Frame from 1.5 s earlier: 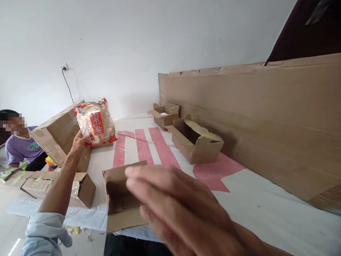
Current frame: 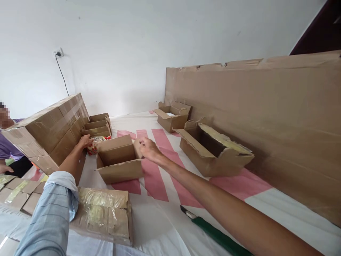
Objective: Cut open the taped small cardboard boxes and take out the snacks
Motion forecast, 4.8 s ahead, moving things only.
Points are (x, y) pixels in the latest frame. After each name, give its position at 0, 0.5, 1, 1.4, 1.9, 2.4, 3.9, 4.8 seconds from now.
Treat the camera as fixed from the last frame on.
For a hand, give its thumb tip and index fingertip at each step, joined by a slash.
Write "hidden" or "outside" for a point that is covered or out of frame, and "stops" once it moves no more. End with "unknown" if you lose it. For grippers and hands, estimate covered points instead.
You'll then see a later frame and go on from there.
open empty cardboard box: (120, 160) (98, 153) (100, 138) stops
small box with wide yellowish tape: (103, 213) (103, 213) (103, 213) (103, 213) (118, 222) (140, 237) (142, 240) (144, 236)
green utility knife: (213, 232) (213, 232) (213, 232) (218, 237) (214, 229) (155, 229) (132, 227) (127, 226)
left hand: (96, 136)/(93, 135) (97, 164)/(99, 151) (100, 145)/(100, 139) (99, 157)/(94, 138) (93, 243)/(100, 197) (105, 227)/(106, 217) (103, 234)/(109, 231) (104, 240)/(110, 221)
right hand: (137, 146)/(137, 145) (113, 146)/(114, 145) (207, 212)/(204, 198) (228, 248)/(225, 237) (222, 238)/(217, 234) (160, 228)/(163, 232) (134, 224)/(148, 235) (135, 217)/(154, 228)

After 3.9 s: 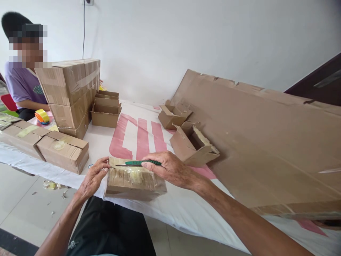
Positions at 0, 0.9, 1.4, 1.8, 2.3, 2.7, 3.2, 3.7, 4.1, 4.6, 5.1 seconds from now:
green utility knife: (140, 164) (134, 165) (162, 179) (179, 188) (196, 197) stops
purple soft packet: hidden hidden hidden (133, 176) (133, 176) (133, 176) (129, 178) (130, 181) (139, 175) (163, 167) (154, 150)
left hand: (109, 170)/(111, 171) (106, 175)/(112, 166) (109, 174)/(114, 166) (118, 179)/(118, 151) (115, 188)/(119, 153) (114, 189)/(118, 155) (114, 192)/(118, 155) (113, 194)/(118, 156) (114, 189)/(122, 153) (116, 193)/(116, 153) (134, 157)/(130, 130)

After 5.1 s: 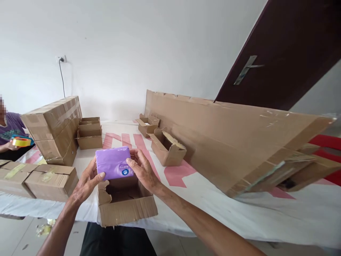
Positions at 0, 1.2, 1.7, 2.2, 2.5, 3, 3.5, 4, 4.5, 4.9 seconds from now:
small box with wide yellowish tape: (126, 199) (126, 199) (126, 199) (126, 199) (125, 192) (128, 194) (99, 155) (93, 141) (96, 137) (93, 140)
small box with short tape strip: (52, 182) (52, 182) (52, 182) (52, 182) (52, 182) (52, 182) (52, 182) (52, 182) (52, 182) (97, 192)
green utility knife: (166, 195) (166, 195) (166, 195) (166, 195) (166, 195) (166, 195) (166, 195) (166, 195) (168, 180) (168, 189)
purple soft packet: (114, 163) (108, 152) (93, 136) (96, 145) (98, 143) (115, 134) (115, 134) hidden hidden hidden
left hand: (106, 171)/(105, 151) (102, 157)/(101, 145) (90, 141)/(84, 131) (93, 142)/(91, 140) (94, 143)/(91, 141) (129, 200)/(130, 181) (96, 166)/(100, 164) (91, 147)/(90, 143) (95, 146)/(92, 137) (76, 195)/(87, 168)
right hand: (126, 159)/(127, 154) (114, 155)/(115, 145) (136, 163)/(135, 155) (144, 175)/(137, 164) (141, 174)/(134, 168) (140, 165)/(136, 165) (147, 169)/(143, 166) (172, 197)/(170, 190) (173, 201)/(172, 197) (172, 201)/(171, 198)

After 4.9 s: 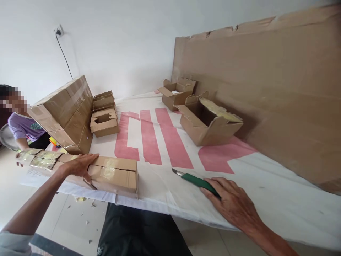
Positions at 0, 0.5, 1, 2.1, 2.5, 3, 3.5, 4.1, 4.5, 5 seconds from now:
small box with short tape strip: (113, 176) (127, 184) (124, 186) (126, 184) (127, 182) (128, 184) (131, 183) (132, 182) (133, 183) (134, 183)
green utility knife: (197, 182) (151, 175) (116, 175) (151, 167) (181, 183) hidden hidden hidden hidden (183, 183)
green and clear bean snack bag: hidden hidden hidden hidden hidden (126, 181) (126, 181) (121, 178) (120, 176) (116, 160)
left hand: (90, 182)/(99, 155) (116, 192)/(112, 166) (112, 184)/(110, 168) (110, 182)/(108, 169) (104, 176)/(107, 178) (104, 201)/(109, 173) (115, 211)/(105, 160) (115, 205)/(106, 160) (116, 208)/(105, 160) (112, 197)/(101, 159)
right hand: (204, 187)/(202, 182) (167, 169)/(166, 174) (133, 167)/(139, 175) (167, 158)/(174, 165) (188, 185)/(187, 181) (141, 178)/(136, 183) (133, 175)/(128, 169) (127, 185)/(126, 179) (127, 180)/(130, 183) (119, 157)/(119, 154)

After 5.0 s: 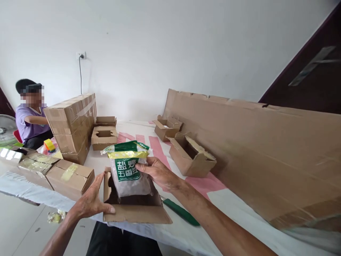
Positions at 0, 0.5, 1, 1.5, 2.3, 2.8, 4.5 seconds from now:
small box with short tape strip: (133, 200) (129, 193) stops
green and clear bean snack bag: (129, 169) (122, 143) (117, 143) (117, 144) (113, 127) (106, 151) (107, 140)
left hand: (115, 209)/(104, 169) (118, 161)/(116, 151) (114, 155)/(112, 149) (114, 156)/(113, 150) (108, 133)/(106, 128) (104, 144)/(102, 142) (111, 144)/(109, 141)
right hand: (134, 166)/(131, 165) (131, 143)/(125, 138) (121, 149)/(120, 146) (121, 149)/(119, 147) (151, 155)/(147, 149) (171, 185)/(165, 183) (167, 192)/(163, 188)

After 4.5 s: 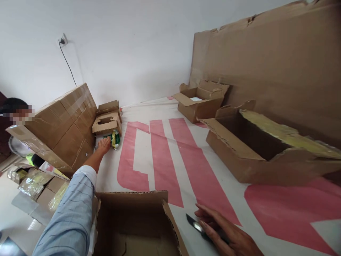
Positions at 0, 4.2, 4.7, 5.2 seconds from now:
small box with short tape strip: (136, 226) (140, 246) (110, 158) (104, 144)
green and clear bean snack bag: (109, 141) (84, 162) hidden hidden
left hand: (115, 145)/(112, 141) outside/(112, 227) (98, 172)/(98, 168) (99, 152)/(97, 146)

